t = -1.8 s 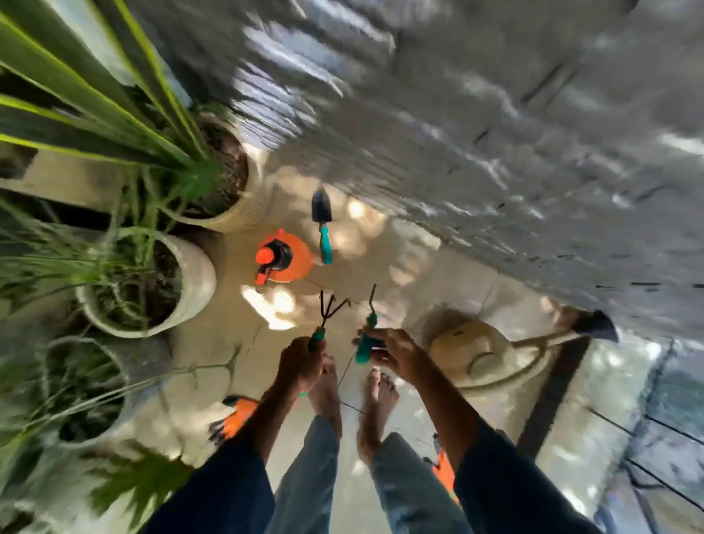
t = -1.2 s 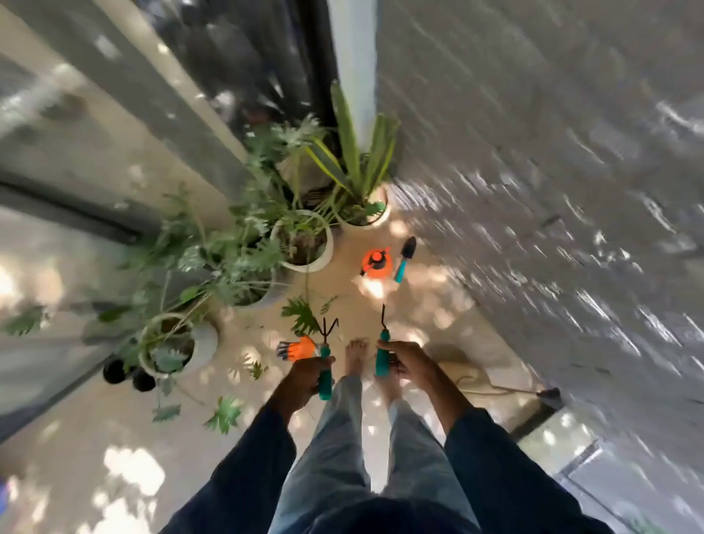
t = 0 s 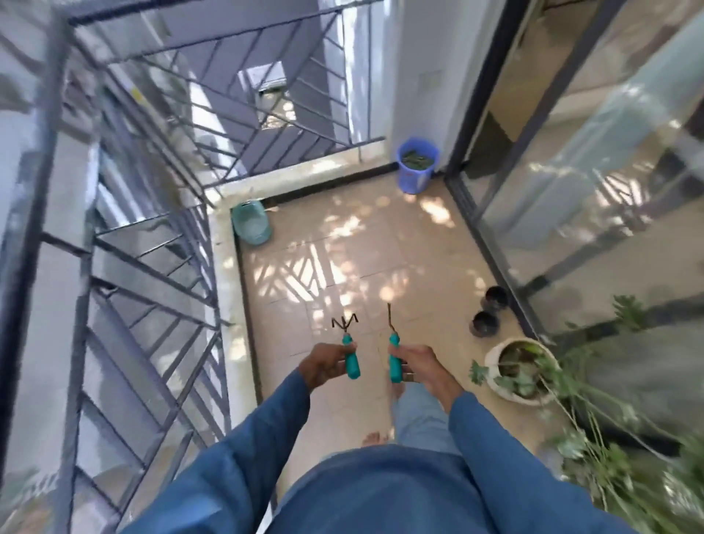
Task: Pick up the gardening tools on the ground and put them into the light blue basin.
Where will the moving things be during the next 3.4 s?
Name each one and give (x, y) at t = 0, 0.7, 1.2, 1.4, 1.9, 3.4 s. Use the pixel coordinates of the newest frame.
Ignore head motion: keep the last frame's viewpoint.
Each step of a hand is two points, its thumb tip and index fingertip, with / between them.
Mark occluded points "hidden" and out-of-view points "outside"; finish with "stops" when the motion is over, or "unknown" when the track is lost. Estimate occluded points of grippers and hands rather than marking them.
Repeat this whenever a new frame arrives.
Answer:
three-prong hand rake with teal handle: (348, 342) (265, 222) (223, 181) (222, 179) (242, 207) (246, 224)
thin hand weeder with teal handle: (394, 342) (298, 196) (248, 164) (248, 167) (257, 195) (253, 222)
left hand: (357, 352)/(354, 356) (274, 219)/(273, 229) (229, 180)/(229, 184) (230, 181)/(226, 180) (245, 207)/(240, 210) (247, 231)/(246, 231)
right hand: (387, 352)/(390, 357) (294, 200)/(303, 206) (249, 171)/(252, 173) (250, 175)/(251, 172) (259, 200)/(260, 200) (250, 229)/(254, 224)

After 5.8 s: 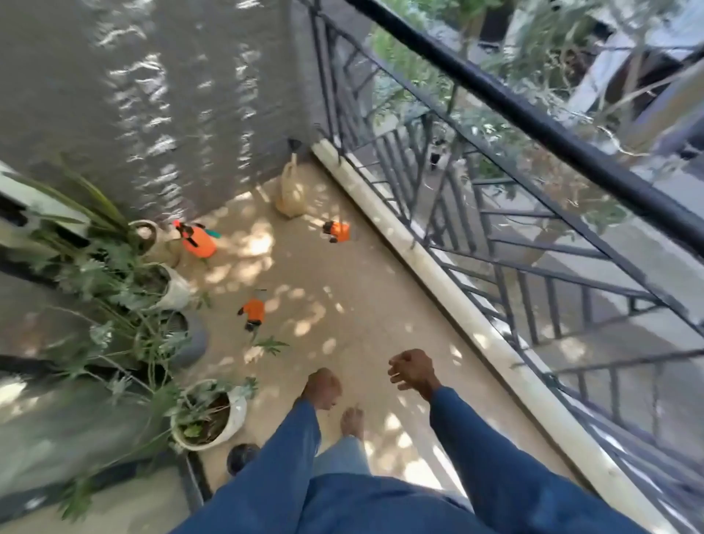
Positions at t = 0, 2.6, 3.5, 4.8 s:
left hand: (336, 387)/(339, 388) (193, 233)/(185, 239) (189, 233)/(182, 237) (205, 233)/(208, 232)
right hand: (393, 365)/(391, 371) (215, 226)/(220, 227) (221, 235)/(227, 235) (205, 215)/(212, 216)

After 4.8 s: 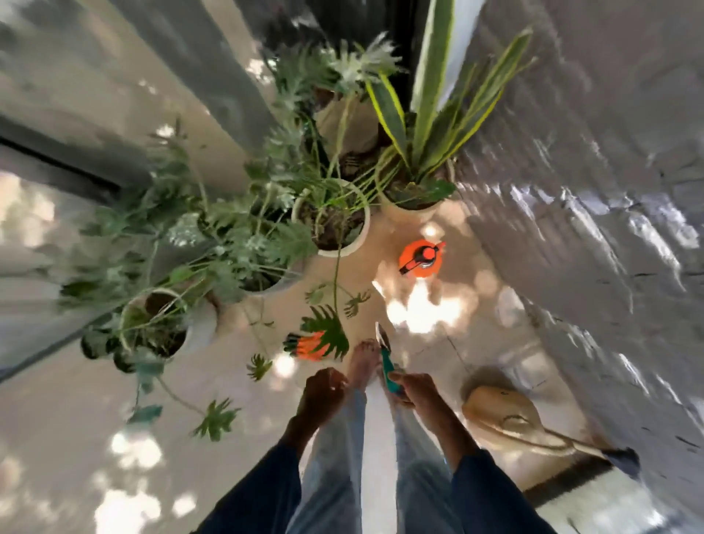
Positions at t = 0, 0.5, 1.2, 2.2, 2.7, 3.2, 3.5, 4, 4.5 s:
garden trowel with teal handle: (386, 357) (285, 455) outside outside outside outside outside outside outside
left hand: (337, 394)/(344, 394) outside outside outside outside outside outside outside outside
right hand: (388, 379)/(393, 383) (309, 465)/(317, 467) outside outside outside outside outside outside outside

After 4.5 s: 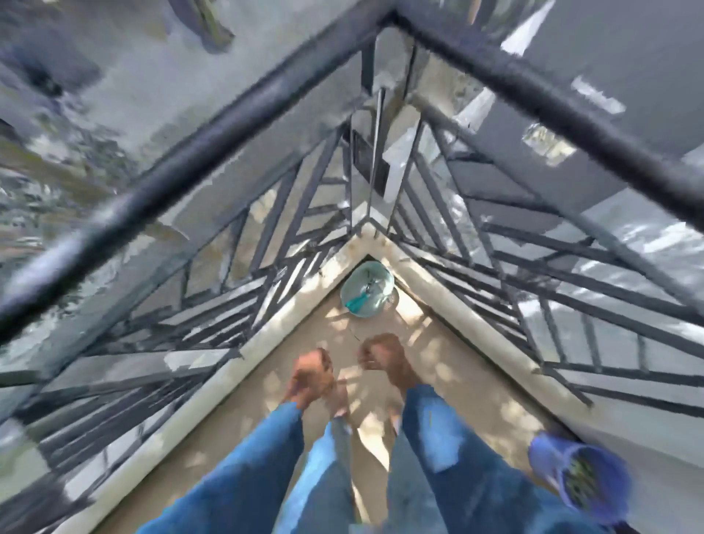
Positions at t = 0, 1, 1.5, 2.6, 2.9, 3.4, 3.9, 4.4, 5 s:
left hand: (335, 366)/(329, 372) outside/(331, 529) outside outside outside outside outside outside outside
right hand: (365, 357)/(364, 358) (353, 477)/(347, 480) outside outside outside outside outside outside outside

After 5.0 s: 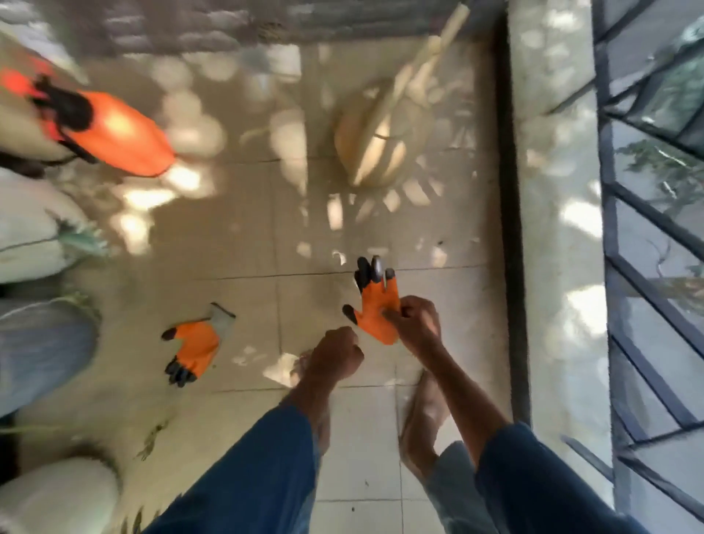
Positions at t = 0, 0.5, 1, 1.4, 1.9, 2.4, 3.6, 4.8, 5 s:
orange gardening glove with black fingertips: (378, 305) (268, 342) (253, 333) (244, 339) (77, 389) outside hidden hidden hidden
orange gardening glove with black fingertips: (198, 344) (198, 344) (196, 341) (223, 363) (84, 409) outside hidden hidden hidden
left hand: (351, 349)/(354, 342) (215, 395)/(212, 387) (202, 343)/(184, 315) (201, 363)/(195, 353) (55, 440)/(47, 477) outside unknown
right hand: (388, 310)/(398, 322) (260, 351)/(276, 335) (251, 341)/(256, 338) (238, 347)/(244, 338) (63, 415)/(41, 404) unknown

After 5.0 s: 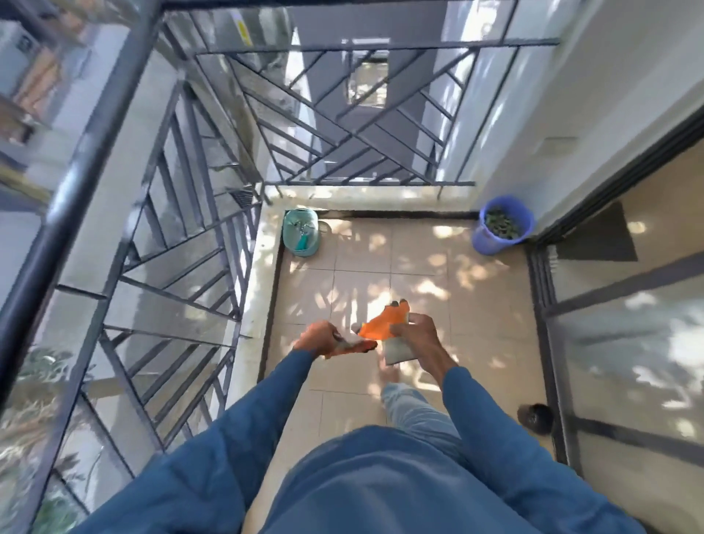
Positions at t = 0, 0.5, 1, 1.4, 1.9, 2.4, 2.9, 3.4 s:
orange gardening glove with black fingertips: (386, 325) (342, 233) (316, 201) (317, 211) (312, 222) (314, 226) (301, 223) (303, 229)
orange gardening glove with black fingertips: (347, 347) (311, 257) (284, 214) (286, 208) (298, 216) (294, 226) (292, 226) (290, 233)
left hand: (343, 344)/(340, 345) (317, 244)/(309, 265) (282, 203)/(279, 210) (292, 204)/(281, 209) (291, 210)/(292, 212) (294, 229)/(297, 231) (293, 248)/(296, 247) (295, 251)/(297, 247)
right hand: (390, 333)/(391, 326) (348, 237)/(338, 235) (317, 199)/(320, 204) (314, 210)/(319, 218) (311, 222)/(313, 221) (314, 228)/(315, 225) (300, 221)/(301, 220) (296, 219)/(300, 225)

